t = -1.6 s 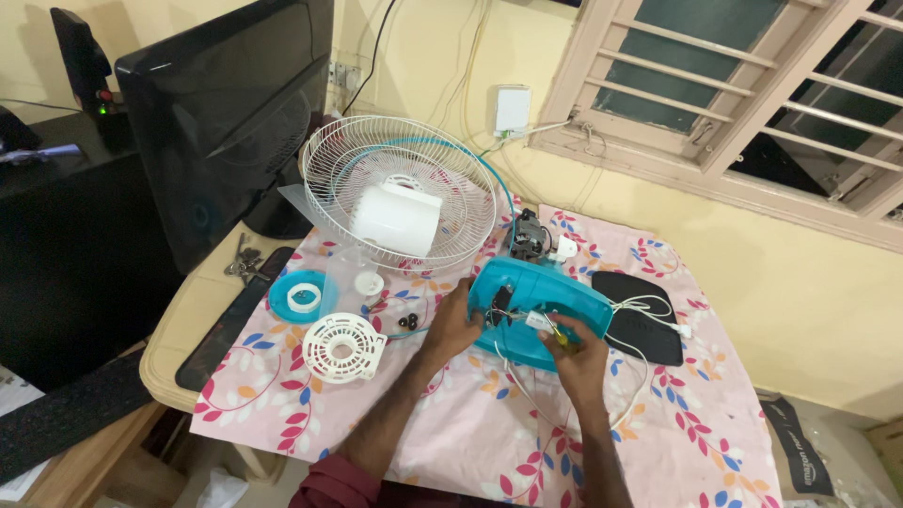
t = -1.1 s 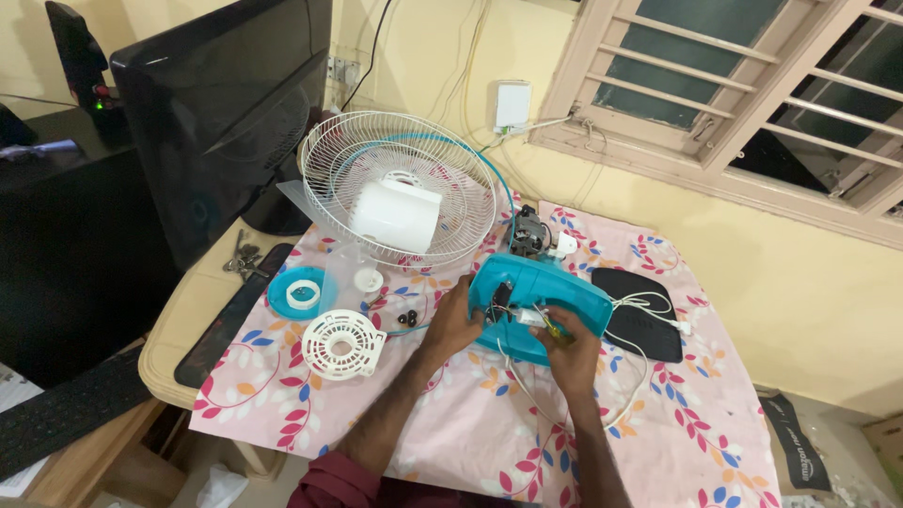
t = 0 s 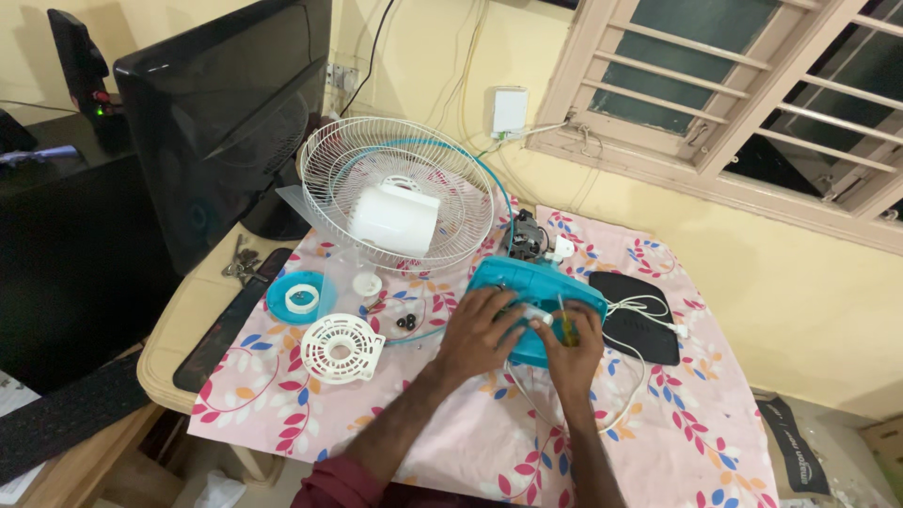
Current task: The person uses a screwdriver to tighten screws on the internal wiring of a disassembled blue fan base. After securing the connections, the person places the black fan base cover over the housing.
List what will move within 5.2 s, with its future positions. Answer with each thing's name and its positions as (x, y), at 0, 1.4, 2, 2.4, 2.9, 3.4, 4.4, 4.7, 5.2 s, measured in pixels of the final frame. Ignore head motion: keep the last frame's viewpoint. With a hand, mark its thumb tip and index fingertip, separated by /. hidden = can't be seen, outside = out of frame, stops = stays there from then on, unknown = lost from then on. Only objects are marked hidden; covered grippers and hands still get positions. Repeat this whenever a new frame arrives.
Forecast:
yellow-handled screwdriver: (567, 327) (555, 324) (551, 324) (555, 324) (548, 330) (551, 323) (544, 329) (541, 327) (539, 322)
small white wired capacitor: (536, 315) (533, 306) (527, 311) (534, 314) (523, 328) (524, 313) (522, 326) (518, 321) (516, 317)
left hand: (520, 329)/(522, 307) (525, 314)/(532, 294) (510, 311)/(525, 299) (514, 318)/(542, 313) (491, 286)/(480, 254) (498, 300)/(498, 266) (506, 316)/(508, 303) stops
right hand: (537, 323)/(557, 318) (536, 320)/(541, 311) (525, 323)/(536, 315) (532, 323)/(540, 310) (523, 334)/(532, 321) (526, 320)/(546, 310) (521, 337)/(539, 315) (515, 331)/(539, 315) (511, 324)/(538, 313)

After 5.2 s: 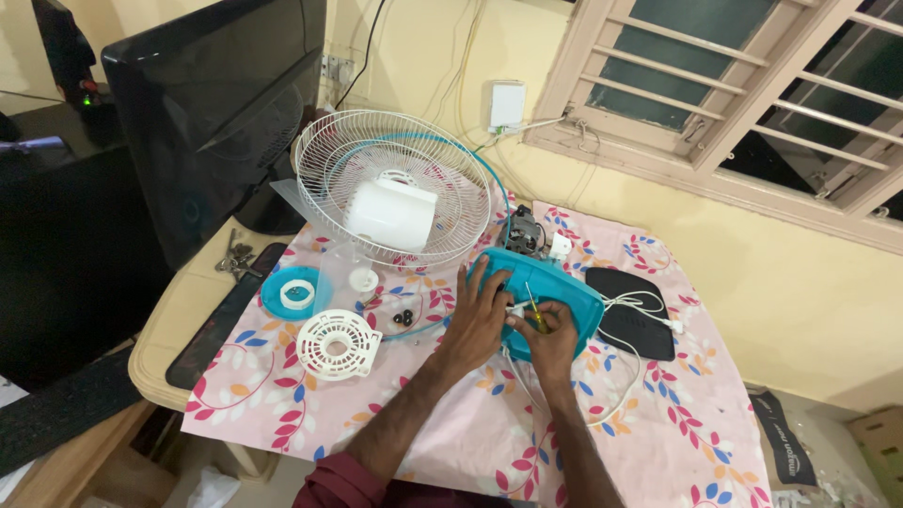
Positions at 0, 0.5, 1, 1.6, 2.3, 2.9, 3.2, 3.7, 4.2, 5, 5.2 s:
yellow-handled screwdriver: (538, 317) (538, 321) (545, 318) (549, 326) (554, 325) stops
left hand: (506, 312)/(507, 302) (509, 322)/(507, 304) (513, 317)/(511, 305) (508, 316)/(509, 302) (516, 322)/(525, 290) stops
right hand: (510, 319)/(537, 308) (518, 322)/(542, 305) (525, 312)/(545, 309) (529, 311)/(533, 309) stops

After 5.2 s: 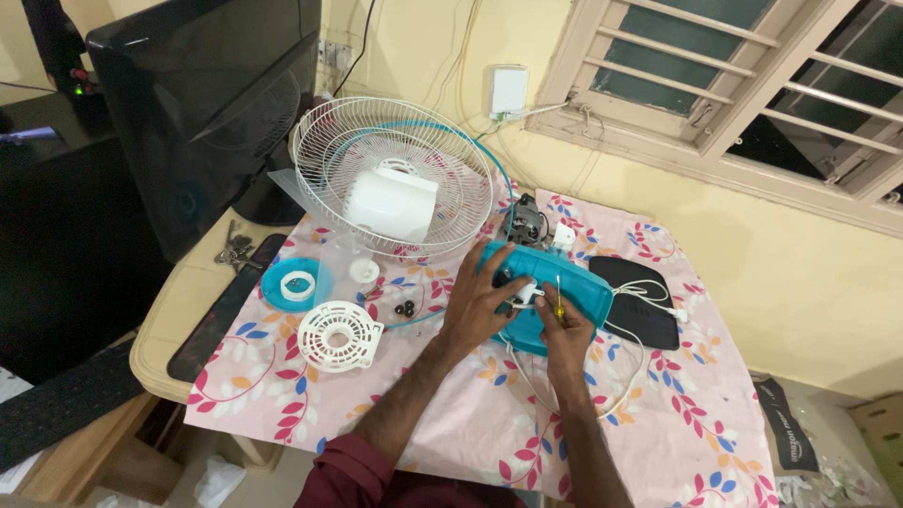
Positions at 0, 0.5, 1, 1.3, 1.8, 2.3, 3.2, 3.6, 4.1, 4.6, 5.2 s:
yellow-handled screwdriver: (559, 310) (560, 310) (558, 377) (550, 383) stops
right hand: (538, 302)/(544, 286) (546, 300)/(559, 286) (546, 367)/(546, 356) (481, 351)/(474, 335) (420, 335)/(413, 334) (553, 322)/(552, 315) (564, 303)/(562, 293) (557, 302)/(554, 292) (559, 305)/(559, 294) (557, 307)/(557, 299) (558, 305)/(558, 301)

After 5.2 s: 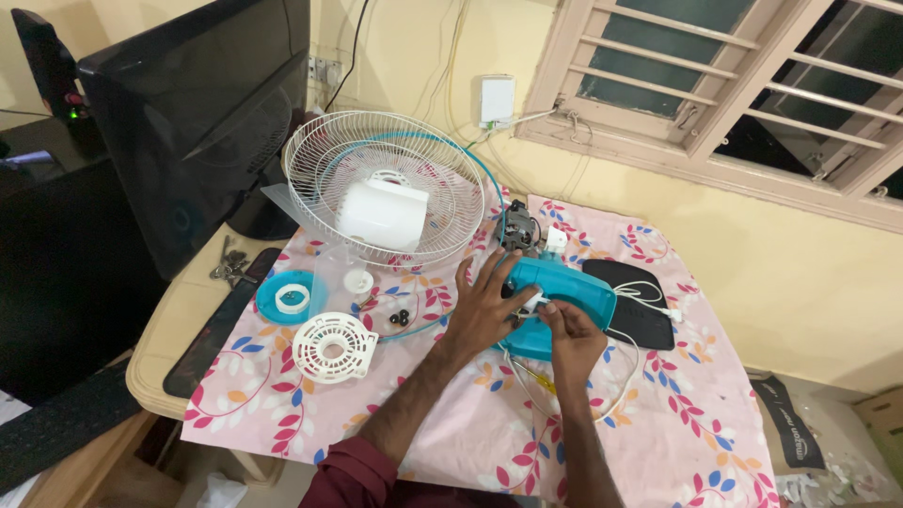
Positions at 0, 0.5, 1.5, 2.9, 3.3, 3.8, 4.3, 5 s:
yellow-handled screwdriver: (543, 381) (543, 381) (543, 381) (543, 381) (543, 381) (543, 379) (560, 333) (556, 331)
right hand: (551, 307)/(550, 303) (548, 304)/(550, 300) (545, 299)/(551, 311) (544, 299)/(550, 308) (551, 297)/(540, 307) (540, 392)/(544, 376) (560, 337)/(564, 334) (556, 334)/(561, 328)

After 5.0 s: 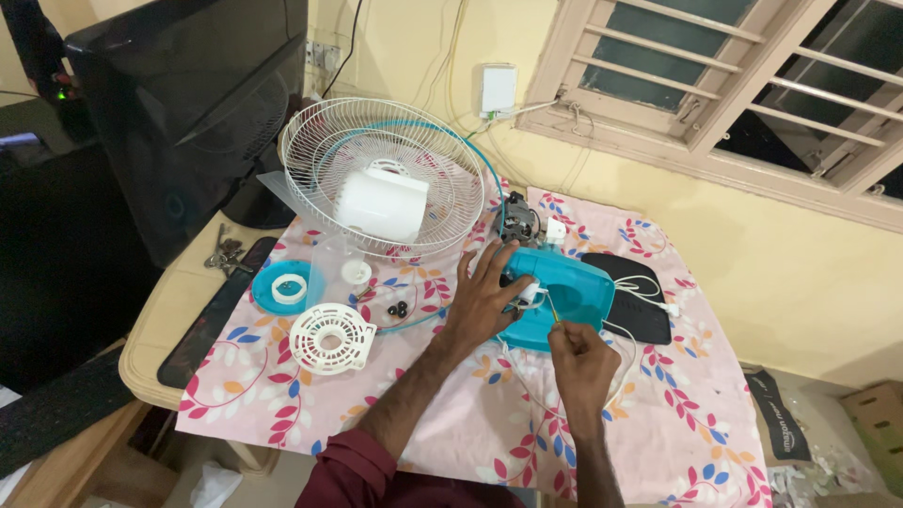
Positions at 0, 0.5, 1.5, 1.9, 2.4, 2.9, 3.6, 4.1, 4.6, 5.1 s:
yellow-handled screwdriver: (562, 329) (561, 335) (554, 324) (555, 330) (551, 314) (559, 327) (562, 329) (558, 312) stops
left hand: (523, 314)/(531, 280) (523, 312)/(531, 281) (523, 310)/(532, 281) (522, 313)/(531, 281) (522, 307)/(529, 280) (512, 319)/(530, 282) (543, 286)/(552, 248) (541, 286)/(558, 247) (539, 297)/(545, 286) (542, 294)/(545, 287)
right hand: (557, 329)/(562, 324) (553, 326)/(561, 321) (551, 313)/(553, 320) (548, 322)/(559, 320) (551, 311)/(553, 322) (547, 322)/(562, 321) (552, 320)/(561, 319) (557, 307)/(558, 319) stops

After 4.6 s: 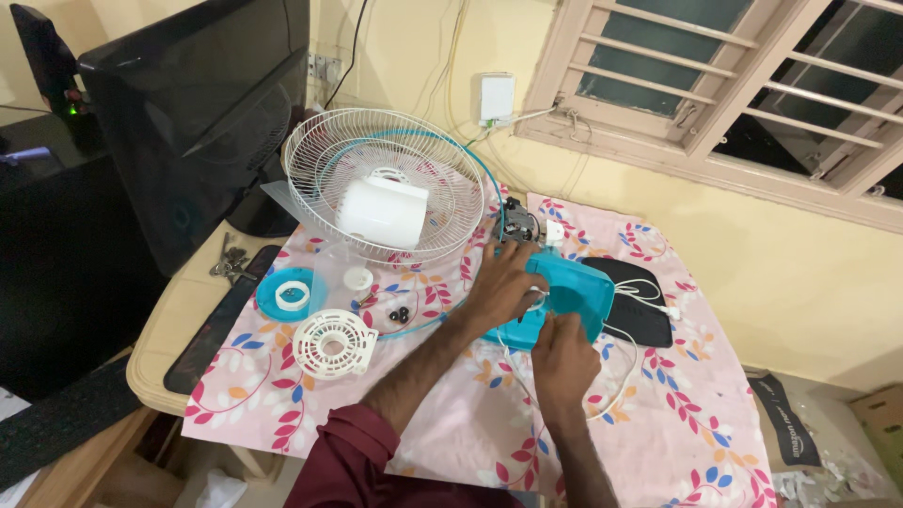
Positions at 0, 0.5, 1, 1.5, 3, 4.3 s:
yellow-handled screwdriver: (549, 313) (552, 313) (553, 313) (553, 309) (556, 325) (560, 332)

